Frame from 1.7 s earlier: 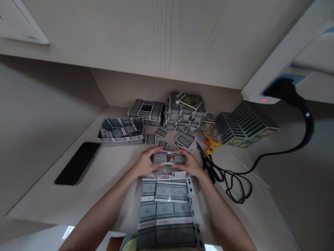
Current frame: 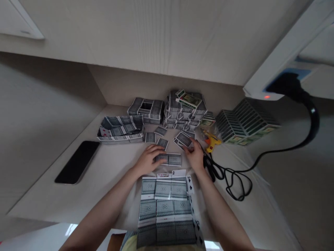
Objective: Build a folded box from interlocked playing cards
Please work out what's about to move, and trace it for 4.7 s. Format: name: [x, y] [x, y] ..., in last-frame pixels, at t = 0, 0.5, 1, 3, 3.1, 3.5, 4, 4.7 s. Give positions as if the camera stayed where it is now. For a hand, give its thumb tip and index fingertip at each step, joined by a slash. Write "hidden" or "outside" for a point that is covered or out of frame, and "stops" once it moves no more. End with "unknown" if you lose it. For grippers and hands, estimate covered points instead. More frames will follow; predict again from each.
large sheet of interlocked playing cards: [166, 209] [166, 209] [166, 209] [155, 184] [152, 183] [151, 179] [150, 178] [151, 173]
folded playing card strip: [169, 159] [169, 160] [177, 146] stops
folded playing card strip: [184, 140] [183, 143] [184, 143] [191, 155] [191, 156] [189, 161] [189, 163] [192, 161]
left hand: [165, 161]/[167, 154] [162, 155]/[164, 152] [166, 159]/[169, 152] [163, 192]/[161, 181] [167, 201]/[166, 178] [156, 191]/[162, 177] [164, 196]/[168, 179] [168, 185]/[168, 176]
right hand: [186, 147]/[190, 138] [183, 149]/[188, 140] [184, 150]/[189, 138] [191, 153]/[192, 148] unknown

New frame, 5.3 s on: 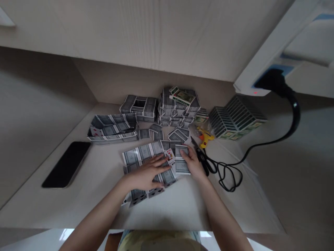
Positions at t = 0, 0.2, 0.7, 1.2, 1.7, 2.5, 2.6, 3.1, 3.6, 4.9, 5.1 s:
folded playing card strip: [182, 160] [185, 160] [187, 158] [188, 159] [187, 159] [183, 158] [183, 158] [182, 159] [181, 159] [176, 161] [174, 162]
left hand: [164, 188]/[172, 168] [166, 189]/[174, 168] [167, 177]/[175, 171] unknown
right hand: [183, 152]/[182, 145] [184, 152]/[184, 143] [187, 151]/[187, 143] [188, 151]/[188, 143] [187, 151]/[186, 144] [184, 150]/[184, 143] [183, 150]/[183, 143] [181, 151]/[180, 144] [180, 152]/[180, 142] [177, 155]/[177, 146] [176, 156]/[176, 147]

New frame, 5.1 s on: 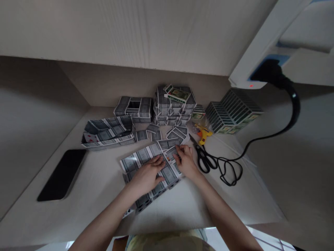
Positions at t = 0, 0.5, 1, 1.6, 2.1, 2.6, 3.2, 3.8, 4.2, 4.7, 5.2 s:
large sheet of interlocked playing cards: [149, 176] [148, 175] [148, 175] [146, 176] [147, 180] [146, 179] [146, 178] [146, 180] [146, 183] stops
folded playing card strip: [169, 143] [169, 143] [169, 143] [169, 143] [168, 144] [173, 144] [176, 153] [179, 148] [177, 155] [180, 155] [180, 157]
folded playing card strip: [174, 161] [172, 162] [172, 161] [166, 159] [171, 158] [125, 159] [118, 168] [116, 175] [115, 183] stops
left hand: [163, 179]/[167, 165] [162, 179]/[166, 165] [162, 180]/[168, 165] [162, 182]/[168, 166] [153, 195]/[164, 165] [161, 168]/[147, 173] [156, 172]/[152, 167] [173, 184]/[174, 162] [172, 175]/[173, 161] [174, 172]/[173, 161] [173, 171]/[173, 162]
right hand: [176, 156]/[175, 146] [174, 157]/[172, 148] [174, 159]/[172, 148] [167, 161]/[164, 145] [172, 147]/[169, 137] [174, 146]/[176, 144] [177, 152]/[179, 146] [180, 149]/[182, 146] [179, 151]/[180, 154] [179, 153]/[179, 150] [181, 154]/[181, 156]

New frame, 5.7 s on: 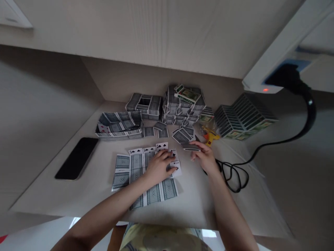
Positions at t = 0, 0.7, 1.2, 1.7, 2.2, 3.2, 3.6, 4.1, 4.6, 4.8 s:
folded playing card strip: [191, 146] [186, 155] [186, 156] [186, 156] [185, 157] [185, 160] [185, 156] [185, 156] [183, 158] [184, 159]
left hand: [175, 168]/[177, 160] [175, 168]/[177, 160] [175, 167]/[177, 158] [175, 166]/[177, 158] [175, 166]/[176, 158] [174, 166]/[175, 162] [178, 175]/[179, 161] stops
right hand: [194, 149]/[190, 145] [188, 149]/[188, 149] [187, 151]/[188, 150] [188, 150]/[188, 152] [186, 152]/[185, 152] [184, 157]/[181, 154] [184, 154]/[181, 151] [184, 152]/[183, 150] [182, 156]/[181, 152] [183, 157]/[183, 155]

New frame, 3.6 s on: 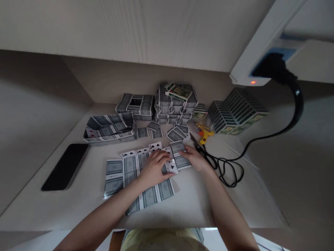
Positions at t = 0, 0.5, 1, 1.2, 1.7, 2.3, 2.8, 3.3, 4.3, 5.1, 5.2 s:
left hand: [174, 175]/[174, 161] [175, 176]/[174, 162] [174, 176]/[174, 162] [175, 176]/[174, 163] [175, 176]/[173, 163] [167, 161]/[170, 154] [172, 161]/[173, 147] [173, 161]/[171, 149] [172, 162]/[169, 153] [172, 161]/[170, 157] [172, 160]/[170, 158]
right hand: [179, 153]/[176, 150] [179, 151]/[178, 149] [177, 155]/[176, 152] [178, 157]/[179, 154] [180, 156]/[181, 154] [178, 152]/[177, 153] [179, 152]/[179, 147] [180, 150]/[179, 140] [179, 150]/[178, 140] stops

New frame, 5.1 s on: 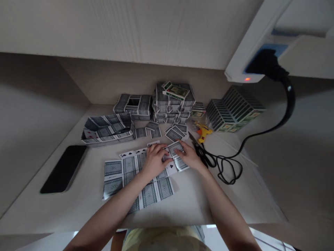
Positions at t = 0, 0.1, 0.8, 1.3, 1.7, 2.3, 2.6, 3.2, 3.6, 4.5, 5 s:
left hand: [171, 160]/[169, 156] [171, 159]/[169, 157] [169, 161]/[166, 162] [170, 161]/[167, 162] [169, 160]/[166, 161] [168, 158]/[166, 160] [168, 159]/[167, 160] [156, 157]/[156, 155] [155, 158]/[155, 158] [159, 156]/[156, 158] [156, 158]/[156, 158]

